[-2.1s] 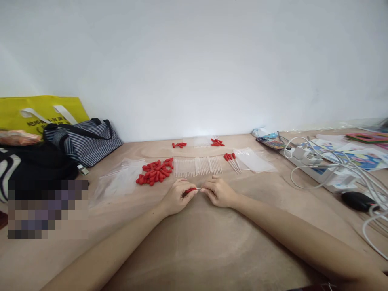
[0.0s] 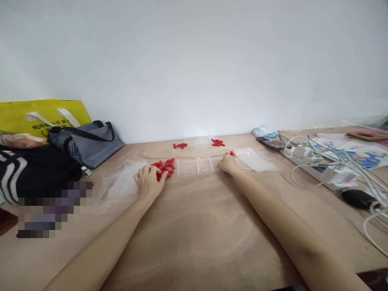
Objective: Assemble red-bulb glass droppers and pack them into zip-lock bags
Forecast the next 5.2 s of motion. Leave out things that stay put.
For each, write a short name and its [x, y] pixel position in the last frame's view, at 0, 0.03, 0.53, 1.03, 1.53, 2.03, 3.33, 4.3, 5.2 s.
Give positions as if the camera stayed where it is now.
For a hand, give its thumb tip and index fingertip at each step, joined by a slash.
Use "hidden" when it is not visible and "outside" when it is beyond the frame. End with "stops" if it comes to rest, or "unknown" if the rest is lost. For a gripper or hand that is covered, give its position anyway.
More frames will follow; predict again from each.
red rubber bulb: hidden hidden [185, 182] [189, 183] [191, 183] [192, 188] [190, 183] [229, 158] hidden
clear glass dropper tube: hidden hidden [220, 165] [206, 179] [202, 182] [202, 188] [203, 183] [233, 165] hidden
left hand: [166, 172]/[160, 175] [166, 172]/[160, 174] [187, 183]/[186, 184] [191, 183]/[194, 184] [194, 183]/[197, 184] [195, 188]/[197, 191] [192, 188]/[193, 178] [174, 177]/[170, 177] [182, 168]/[178, 173]
right hand: [223, 164]/[221, 163] [223, 164]/[221, 164] [223, 164]/[221, 162] [209, 181]/[204, 181] [205, 186]/[200, 186] [205, 190]/[202, 192] [208, 184]/[206, 185] [230, 165]/[229, 165] [219, 162]/[219, 161]

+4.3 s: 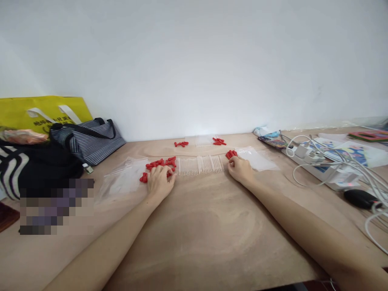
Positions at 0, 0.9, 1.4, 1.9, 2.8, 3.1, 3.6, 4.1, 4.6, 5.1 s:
red rubber bulb: hidden [182, 165] [187, 185] [188, 175] [187, 178] [189, 179] [190, 179] [191, 179] [211, 152] [225, 156]
clear glass dropper tube: hidden [219, 165] [213, 169] [204, 176] [200, 179] [201, 181] [201, 182] [203, 182] [220, 160] [231, 165]
left hand: [175, 175]/[171, 175] [183, 166]/[179, 171] [182, 183]/[196, 183] [190, 182]/[193, 180] [194, 182]/[195, 185] [196, 185]/[196, 188] [195, 186]/[197, 187] [192, 184]/[192, 188] [178, 174]/[177, 170] [160, 168]/[162, 167]
right hand: [231, 164]/[230, 163] [220, 161]/[220, 159] [218, 176]/[208, 171] [210, 181]/[203, 179] [205, 184]/[201, 187] [206, 185]/[203, 189] [203, 185]/[199, 188] [205, 184]/[203, 189] [223, 166]/[217, 162] [229, 164]/[227, 166]

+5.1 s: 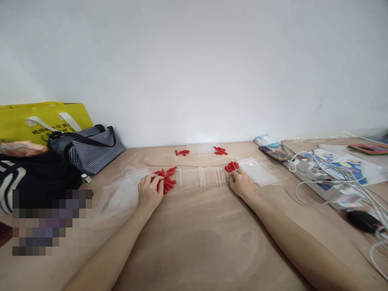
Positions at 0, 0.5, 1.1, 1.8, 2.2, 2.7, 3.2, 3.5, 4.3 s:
red rubber bulb: hidden [154, 182] [184, 191] [190, 197] [193, 196] [191, 198] [193, 203] [194, 205] [191, 204]
clear glass dropper tube: hidden hidden [208, 191] [207, 194] [204, 196] [203, 199] [203, 203] [204, 205] [203, 201]
left hand: [162, 180]/[164, 178] [157, 180]/[160, 177] [182, 191]/[185, 188] [192, 198]/[195, 200] [195, 198]/[199, 198] [196, 199]/[199, 200] [198, 205]/[200, 206] [200, 207]/[202, 210] [197, 206]/[197, 207]
right hand: [232, 176]/[229, 178] [229, 174]/[230, 174] [220, 194]/[211, 190] [210, 199]/[206, 194] [210, 199]/[203, 195] [208, 203]/[201, 199] [208, 206]/[204, 205] [205, 207]/[201, 207] [207, 201]/[207, 208]

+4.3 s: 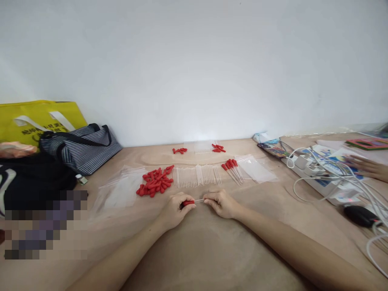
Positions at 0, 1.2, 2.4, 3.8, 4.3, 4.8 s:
red rubber bulb: [188, 203] [231, 164] hidden hidden hidden hidden
clear glass dropper tube: [201, 200] [236, 173] hidden hidden hidden hidden
red rubber bulb: hidden hidden hidden [167, 179] [186, 195] [188, 193]
clear glass dropper tube: hidden hidden hidden [210, 180] [203, 190] [201, 194]
left hand: [194, 205]/[195, 206] [187, 199]/[188, 194] [166, 182]/[162, 182] [171, 180]/[175, 176] [189, 196]/[190, 191] [190, 196]/[194, 194]
right hand: [205, 200]/[204, 207] [232, 172]/[232, 172] [219, 174]/[221, 175] [217, 184]/[212, 183] [209, 194]/[207, 194] [207, 198]/[205, 198]

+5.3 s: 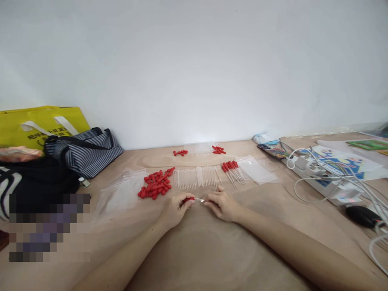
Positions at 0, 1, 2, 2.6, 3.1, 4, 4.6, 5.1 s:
red rubber bulb: [189, 199] [191, 207] [223, 162] [231, 165] hidden hidden hidden hidden
clear glass dropper tube: [201, 200] [202, 206] [229, 171] [235, 174] hidden hidden hidden hidden
red rubber bulb: hidden hidden hidden hidden hidden [156, 189] [188, 192] [188, 194]
clear glass dropper tube: hidden hidden hidden hidden hidden [215, 175] [202, 188] [199, 194]
left hand: [193, 200]/[196, 202] [198, 207]/[199, 210] [189, 198]/[191, 188] [190, 199]/[192, 196] [174, 186]/[170, 186] [160, 187]/[159, 185] [188, 194]/[190, 190] [190, 195]/[192, 196]
right hand: [206, 204]/[206, 206] [204, 205]/[203, 209] [228, 173]/[226, 170] [231, 171]/[234, 171] [225, 173]/[228, 173] [217, 173]/[218, 172] [212, 192]/[204, 191] [205, 198]/[200, 197]

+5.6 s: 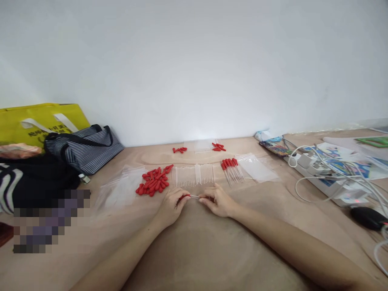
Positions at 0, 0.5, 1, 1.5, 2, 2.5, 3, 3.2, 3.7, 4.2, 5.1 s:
red rubber bulb: [185, 196] [185, 201] [187, 202] [186, 205] [187, 203] [188, 201] [225, 162] [233, 163] hidden hidden hidden
clear glass dropper tube: [196, 196] [198, 200] [198, 200] [197, 203] [197, 202] [198, 200] [234, 169] [239, 170] hidden hidden hidden
left hand: [189, 196]/[190, 200] [190, 201]/[192, 204] [192, 202]/[192, 206] [193, 204]/[191, 208] [194, 204]/[193, 207] [192, 204]/[195, 202] [184, 195]/[183, 183] [184, 195]/[185, 187] [176, 189]/[174, 186] [167, 185]/[160, 183] [156, 190]/[162, 187]
right hand: [201, 201]/[200, 203] [202, 202]/[200, 204] [203, 202]/[200, 202] [200, 203]/[199, 208] [198, 202]/[200, 209] [198, 201]/[196, 205] [227, 169]/[225, 167] [237, 169]/[236, 165] [223, 171]/[223, 170] [214, 173]/[214, 167] [212, 179]/[207, 175]

